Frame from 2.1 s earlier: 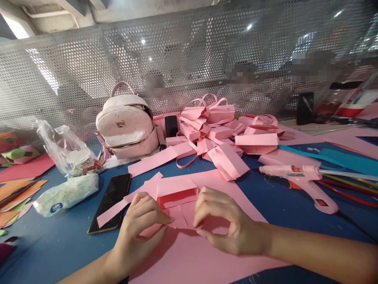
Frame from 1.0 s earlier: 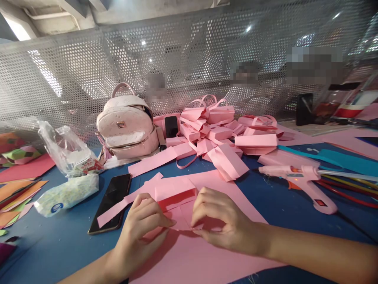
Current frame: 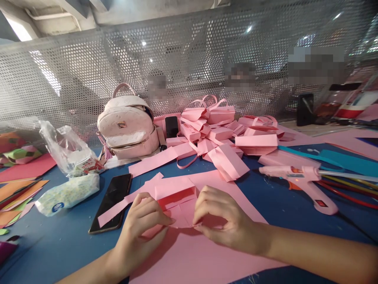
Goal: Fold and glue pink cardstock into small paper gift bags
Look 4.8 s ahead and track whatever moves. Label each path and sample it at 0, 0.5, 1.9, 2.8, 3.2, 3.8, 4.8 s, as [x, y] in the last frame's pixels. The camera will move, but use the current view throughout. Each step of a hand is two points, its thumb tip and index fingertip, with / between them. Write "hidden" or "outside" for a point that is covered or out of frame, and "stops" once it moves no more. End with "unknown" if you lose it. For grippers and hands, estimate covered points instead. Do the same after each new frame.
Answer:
right hand: [195, 222]/[197, 227] [197, 223]/[197, 227] [195, 225]/[194, 226] [200, 209]/[202, 213] [198, 199]/[200, 206] [197, 202]/[200, 206] [200, 194]/[204, 201]

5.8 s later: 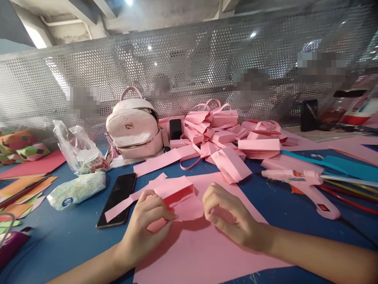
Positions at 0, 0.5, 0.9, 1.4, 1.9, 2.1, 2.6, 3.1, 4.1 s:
half-folded pink paper bag with flap: [181, 199] [180, 200] [180, 199] [180, 199] [180, 201] [180, 200] [178, 200] [175, 201] [179, 209]
left hand: [169, 213]/[176, 221] [170, 213]/[176, 222] [169, 213]/[177, 222] [170, 214]/[177, 223] [170, 215]/[178, 223] [170, 215]/[177, 223] [171, 216]/[176, 223] [172, 217]/[177, 224] [178, 234]/[191, 238]
right hand: [208, 212]/[211, 219] [210, 218]/[221, 231] [207, 226]/[225, 238] [208, 266]/[221, 280] outside outside [195, 222]/[190, 218] [197, 213]/[199, 219] [195, 232]/[197, 238]

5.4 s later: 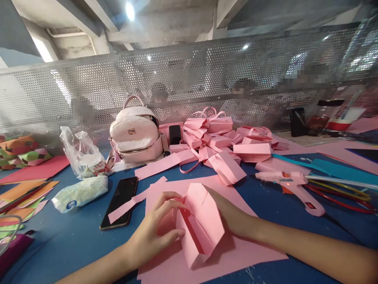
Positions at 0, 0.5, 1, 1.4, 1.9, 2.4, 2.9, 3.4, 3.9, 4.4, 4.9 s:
half-folded pink paper bag with flap: [198, 224] [199, 223] [199, 220] [199, 221] [198, 222] [199, 221] [193, 215] [186, 203] [188, 205] [188, 200] [189, 201]
left hand: [186, 231]/[189, 211] [186, 227]/[185, 218] [186, 227]/[185, 217] [186, 228]/[185, 218] [186, 229]/[184, 219] [186, 229]/[184, 219] [177, 221]/[178, 224] [175, 212]/[177, 203] [179, 214]/[167, 177] [178, 218]/[179, 192] [177, 218]/[182, 194]
right hand: [197, 200]/[191, 198] [197, 201]/[194, 203] [199, 199]/[192, 198] [199, 199]/[195, 200] [198, 197]/[196, 199] [199, 196]/[197, 199] [198, 198]/[195, 198] [206, 191]/[202, 205] [199, 190]/[214, 202] [200, 188]/[206, 197] [197, 219]/[188, 183]

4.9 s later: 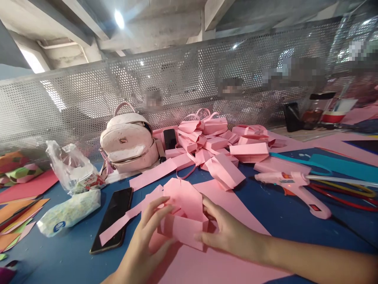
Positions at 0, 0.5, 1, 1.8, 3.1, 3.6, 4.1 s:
half-folded pink paper bag with flap: [184, 215] [182, 206] [182, 208] [186, 220] [184, 245] [187, 252] [184, 227]
left hand: [173, 235]/[176, 208] [165, 214]/[166, 203] [167, 219]/[170, 207] [174, 230]/[176, 209] [186, 252]/[188, 214] [182, 247]/[177, 204] [170, 239]/[172, 221]
right hand: [193, 237]/[182, 194] [196, 208]/[190, 185] [195, 214]/[189, 185] [195, 205]/[193, 211] outside/[173, 216] outside/[176, 239] [195, 237]/[182, 206]

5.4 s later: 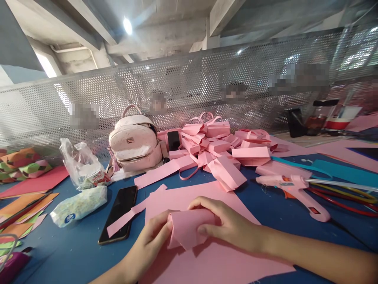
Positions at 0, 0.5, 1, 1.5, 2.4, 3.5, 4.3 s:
half-folded pink paper bag with flap: [189, 229] [190, 242] [187, 231] [187, 246] [192, 202] [196, 193] [192, 192]
left hand: [175, 219]/[187, 225] [186, 279]/[190, 217] [166, 227]/[177, 212] [176, 223]/[169, 241] [184, 212]/[185, 224] [176, 194]/[182, 186] [182, 198]/[187, 200]
right hand: [195, 230]/[190, 215] [197, 236]/[185, 217] [206, 237]/[193, 214] [197, 233]/[208, 234] [205, 234]/[202, 222] [210, 195]/[215, 203] [208, 190]/[204, 195]

